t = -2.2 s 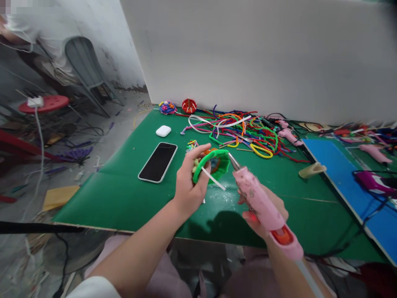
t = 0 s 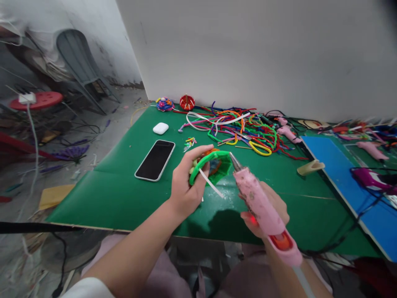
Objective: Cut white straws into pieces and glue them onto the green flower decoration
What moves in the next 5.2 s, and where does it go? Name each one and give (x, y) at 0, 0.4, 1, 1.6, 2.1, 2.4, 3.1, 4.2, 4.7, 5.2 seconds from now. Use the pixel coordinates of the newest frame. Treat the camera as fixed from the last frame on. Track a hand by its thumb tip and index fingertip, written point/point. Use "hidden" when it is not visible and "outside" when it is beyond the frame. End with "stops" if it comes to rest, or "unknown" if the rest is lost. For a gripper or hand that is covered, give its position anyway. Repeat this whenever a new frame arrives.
green pipe-cleaner flower decoration: (212, 166) (201, 157) (178, 142) (157, 134) (146, 133) (151, 135) (189, 148) (227, 187) stops
pink hot glue gun: (261, 205) (255, 172) (242, 174) (241, 170) stops
white straw piece: hidden hidden hidden hidden hidden hidden (218, 178) (253, 202) stops
left hand: (210, 166)/(214, 148) (197, 155)/(197, 138) (175, 139)/(169, 126) (152, 131)/(150, 118) (137, 127)/(141, 115) (145, 129)/(145, 117) (188, 149)/(188, 132) (222, 191)/(236, 173) (224, 194)/(237, 173) (226, 195)/(237, 174)
right hand: (237, 204)/(241, 198) (243, 182)/(247, 176) (247, 182)/(250, 171) (193, 174)/(193, 173) (192, 176)/(194, 177) (192, 176)/(193, 179) (215, 174)/(217, 179) (247, 197)/(251, 209) stops

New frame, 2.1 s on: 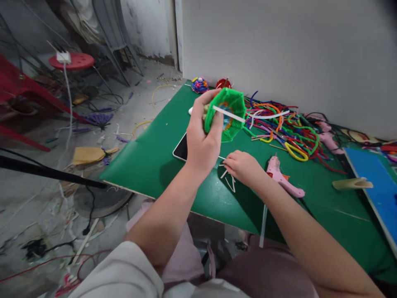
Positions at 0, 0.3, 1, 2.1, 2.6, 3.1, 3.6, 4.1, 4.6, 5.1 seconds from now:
green pipe-cleaner flower decoration: (226, 115) (229, 118) (252, 139) (293, 187) (297, 190) stops
white straw piece: hidden hidden (271, 175) (326, 209) (327, 210) (324, 210) stops
left hand: (225, 108)/(223, 94) (229, 111)/(226, 97) (249, 140)/(257, 122) (285, 190)/(307, 175) (290, 194)/(311, 176) (291, 195)/(309, 177) (292, 197)/(312, 177) (292, 198)/(312, 178) (291, 198)/(311, 178) (286, 193)/(310, 179)
right hand: (226, 166)/(226, 166) (227, 165)/(226, 169) (269, 170)/(268, 176) (320, 203)/(323, 215) (318, 204)/(323, 216) (314, 202)/(321, 216) (317, 198)/(322, 214) (310, 194)/(316, 207) stops

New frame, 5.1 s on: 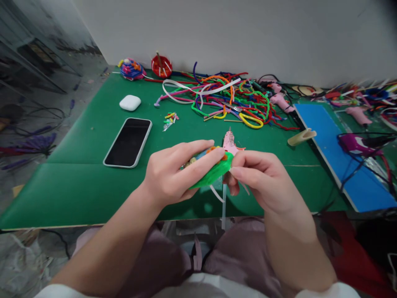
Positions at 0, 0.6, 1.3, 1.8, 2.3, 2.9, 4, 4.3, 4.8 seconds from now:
green pipe-cleaner flower decoration: (213, 171) (213, 171) (213, 170) (212, 169) (210, 167) (210, 167) (203, 161) stops
white straw piece: (243, 184) (242, 184) (240, 183) (237, 178) (233, 176) (233, 175) (226, 168) (226, 168) (228, 171)
left hand: (205, 177)/(225, 153) (205, 176)/(225, 153) (203, 173)/(223, 153) (202, 173)/(224, 150) (199, 170)/(221, 149) (199, 170)/(221, 148) (195, 165)/(212, 143) (198, 166)/(215, 145) (204, 165)/(218, 142)
right hand: (229, 170)/(235, 184) (229, 170)/(236, 185) (228, 170)/(235, 185) (235, 161)/(236, 183) (232, 161)/(230, 181) (231, 161)/(233, 179) (236, 159)/(229, 159) (230, 163)/(228, 175) (239, 156)/(239, 151)

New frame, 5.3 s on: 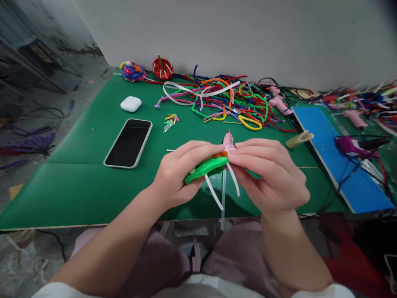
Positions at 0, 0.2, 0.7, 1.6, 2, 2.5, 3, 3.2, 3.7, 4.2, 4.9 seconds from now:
white straw piece: (234, 179) (240, 181) (239, 182) (242, 182) (241, 182) (236, 179) (247, 180) (248, 179) (244, 176) (241, 176) (240, 174)

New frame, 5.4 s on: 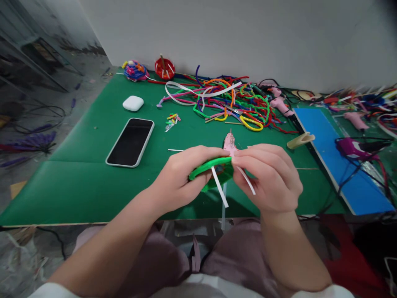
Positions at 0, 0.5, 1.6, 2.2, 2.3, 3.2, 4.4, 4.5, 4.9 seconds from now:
green pipe-cleaner flower decoration: (212, 170) (212, 169) (205, 160) (207, 162) (206, 161) (204, 151) (224, 152) (223, 153) (215, 159)
white straw piece: (246, 177) (243, 177) (225, 161) (225, 161) (226, 162) (219, 146) (212, 157) (210, 160) (203, 174)
left hand: (209, 172)/(230, 156) (209, 170)/(228, 154) (197, 164)/(218, 140) (198, 164)/(220, 144) (197, 163)/(219, 143) (201, 150)/(199, 125) (207, 162)/(210, 138) (210, 164)/(213, 138) (214, 165)/(216, 140)
right hand: (233, 163)/(230, 167) (231, 165)/(234, 162) (227, 162)/(225, 169) (225, 163)/(228, 173) (225, 164)/(229, 175) (216, 157)/(215, 157) (236, 144)/(235, 144) (233, 146)/(233, 146) (227, 151)/(225, 147)

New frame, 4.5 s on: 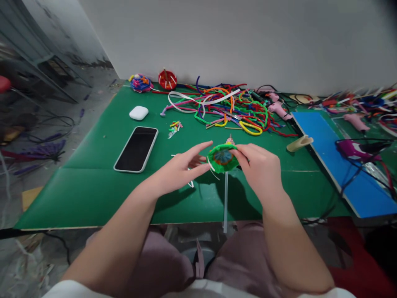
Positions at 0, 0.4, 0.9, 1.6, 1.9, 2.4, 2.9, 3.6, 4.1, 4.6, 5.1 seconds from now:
green pipe-cleaner flower decoration: (223, 157) (216, 163) (212, 163) (197, 148) (195, 147) (193, 147) (195, 152) (198, 154) stops
pink hot glue gun: (230, 142) (230, 142) (230, 142) (231, 156) (245, 142) (223, 183) (207, 205) (208, 207) (208, 206) stops
white straw piece: (212, 164) (205, 178) (198, 176) (186, 161) (185, 159) (184, 159) (185, 174) (187, 178) stops
left hand: (211, 167)/(214, 144) (215, 169)/(216, 145) (213, 162)/(220, 154) (193, 149)/(197, 140) (189, 148)/(195, 139) (186, 150)/(195, 140) (186, 156)/(196, 141) (188, 159)/(199, 144) stops
right hand: (233, 150)/(233, 150) (226, 155)/(225, 151) (223, 157)/(223, 148) (240, 165)/(240, 157) (247, 160)/(249, 147) (220, 186)/(222, 180) (217, 190)/(213, 188) (218, 192)/(216, 192) (219, 192)/(216, 191) (220, 190)/(218, 192) (219, 191)/(219, 193)

